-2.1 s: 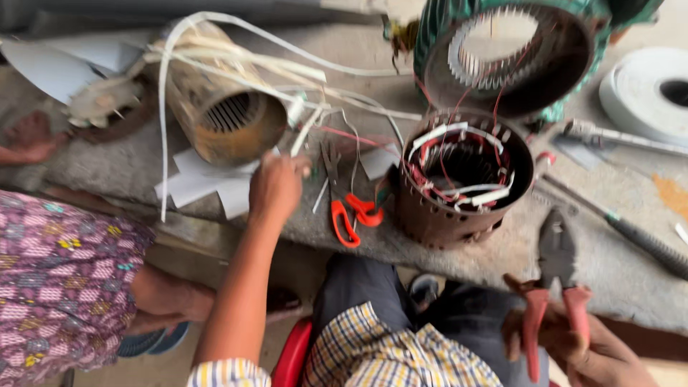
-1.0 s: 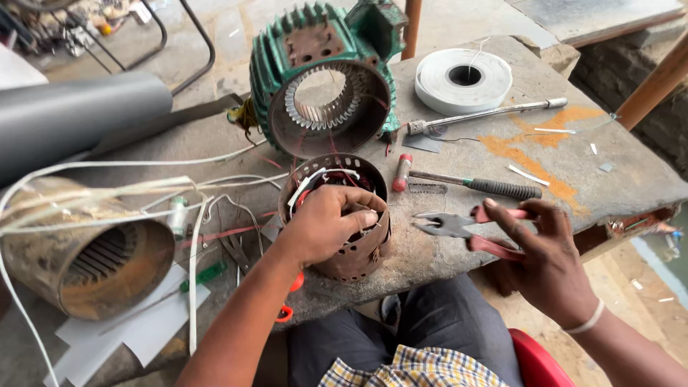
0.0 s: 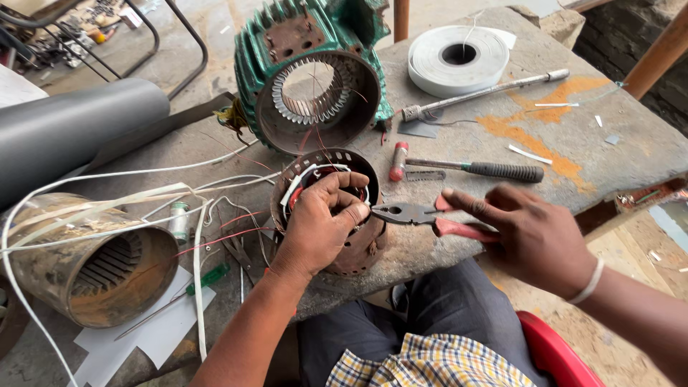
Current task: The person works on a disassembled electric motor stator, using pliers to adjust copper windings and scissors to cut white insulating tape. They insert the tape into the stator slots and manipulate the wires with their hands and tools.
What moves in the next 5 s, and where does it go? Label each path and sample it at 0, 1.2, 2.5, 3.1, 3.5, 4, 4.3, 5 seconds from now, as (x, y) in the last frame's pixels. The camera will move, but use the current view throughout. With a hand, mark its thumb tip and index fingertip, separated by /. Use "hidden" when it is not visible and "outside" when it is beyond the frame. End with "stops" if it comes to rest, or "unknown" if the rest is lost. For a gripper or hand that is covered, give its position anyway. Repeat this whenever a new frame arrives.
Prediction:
red-handled pliers: (435, 218) (440, 248) (461, 186) stops
left hand: (366, 207)/(368, 184) (368, 202)/(368, 185) (333, 240)/(331, 220) (328, 218)/(322, 213) (326, 225)/(321, 216) (320, 227)/(328, 211) (322, 224)/(329, 208) (301, 225)/(307, 210)
right hand: (478, 248)/(451, 204) (482, 269)/(463, 258) (365, 206)/(356, 198) (337, 225)/(333, 213) (344, 224)/(338, 220) (346, 223)/(341, 216) (347, 216)/(337, 189) (347, 207)/(326, 201)

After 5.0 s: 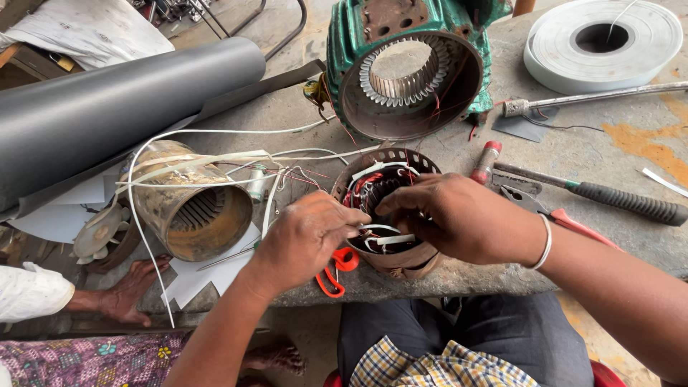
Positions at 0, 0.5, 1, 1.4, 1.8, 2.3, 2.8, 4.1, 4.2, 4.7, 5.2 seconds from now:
rusty brown stator with copper windings: (388, 212) (388, 212) (388, 212) (388, 212) (388, 212) (388, 205) (385, 198) (389, 196) (386, 195) (387, 189) (396, 199)
left hand: (354, 231)/(363, 217) (361, 230)/(371, 214) (366, 231)/(382, 229) (368, 230)/(381, 229) (361, 227)/(377, 228) (411, 274)/(386, 224) (409, 253)/(388, 220) (410, 242)/(399, 227) (380, 246)/(376, 223) (327, 176)/(331, 159) (368, 186)/(353, 191)
right hand: (405, 225)/(384, 214) (408, 222)/(392, 211) (412, 223)/(399, 218) (416, 224)/(401, 225) (434, 225)/(402, 229) (430, 281)/(406, 211) (416, 249)/(402, 212) (435, 162)/(413, 150) (436, 179)/(434, 150) (470, 186)/(457, 154) (472, 192)/(460, 161)

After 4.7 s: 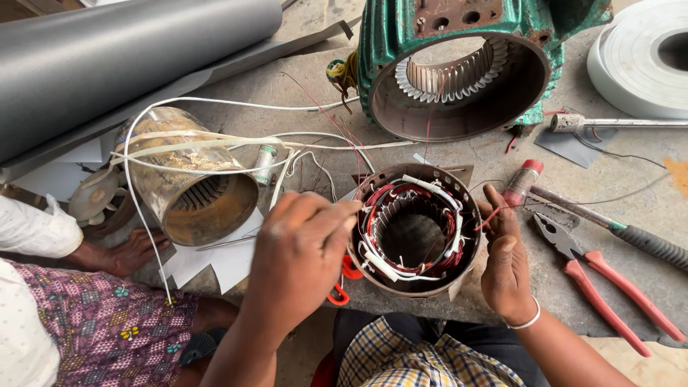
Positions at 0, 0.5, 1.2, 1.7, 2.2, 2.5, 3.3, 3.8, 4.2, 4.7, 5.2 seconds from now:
orange-handled scissors: (342, 274) (342, 274) (342, 274) (342, 274) (342, 274) (342, 274) (246, 335) (242, 369) (263, 371) (282, 353) (331, 324)
short white insulating sleeve: (303, 255) (303, 255) (303, 255) (303, 255) (303, 255) (303, 255) (259, 255) (260, 236) (258, 237) (293, 233) (286, 248)
left hand: (350, 225)/(358, 206) (390, 220)/(372, 222) (305, 370)/(288, 367) (393, 283)/(393, 277) (198, 290)/(194, 284) (275, 275)/(273, 269) (253, 275)/(262, 271) (263, 269)/(265, 263) (270, 267)/(271, 264) (287, 264)/(293, 264) (267, 271)/(274, 276)
right hand: (508, 243)/(494, 191) (508, 246)/(495, 199) (507, 238)/(497, 195) (525, 228)/(512, 196) (576, 353)/(565, 323) (350, 343)/(335, 315) (300, 353)/(303, 306) (349, 316)/(328, 340) (341, 377)/(319, 370) outside/(313, 373) (358, 353)/(353, 336)

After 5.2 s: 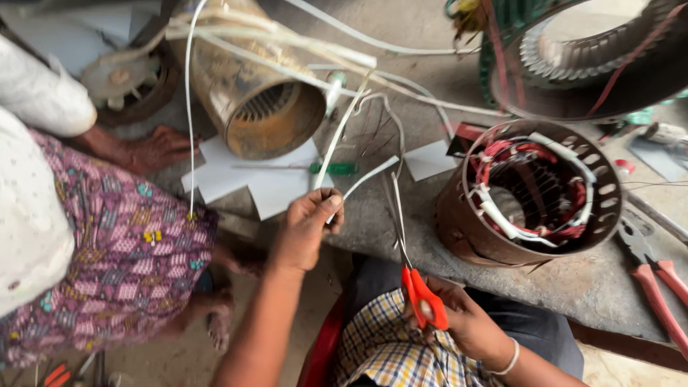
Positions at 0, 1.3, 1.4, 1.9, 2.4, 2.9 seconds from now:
orange-handled scissors: (409, 267) (392, 261) (391, 262) (374, 247) (374, 235) (374, 235)
short white insulating sleeve: (363, 181) (388, 213) (388, 210) (386, 192) (384, 172) (381, 164)
left hand: (340, 199)/(344, 206) (369, 221)/(367, 223) (368, 220)/(367, 224) (390, 205)/(394, 203) (383, 182)/(392, 168) (393, 178)/(398, 160)
right hand: (418, 303)/(404, 288) (401, 294)/(393, 288) (400, 295)/(394, 291) (419, 301)/(405, 272) (628, 273)/(629, 235) (486, 195)/(473, 185)

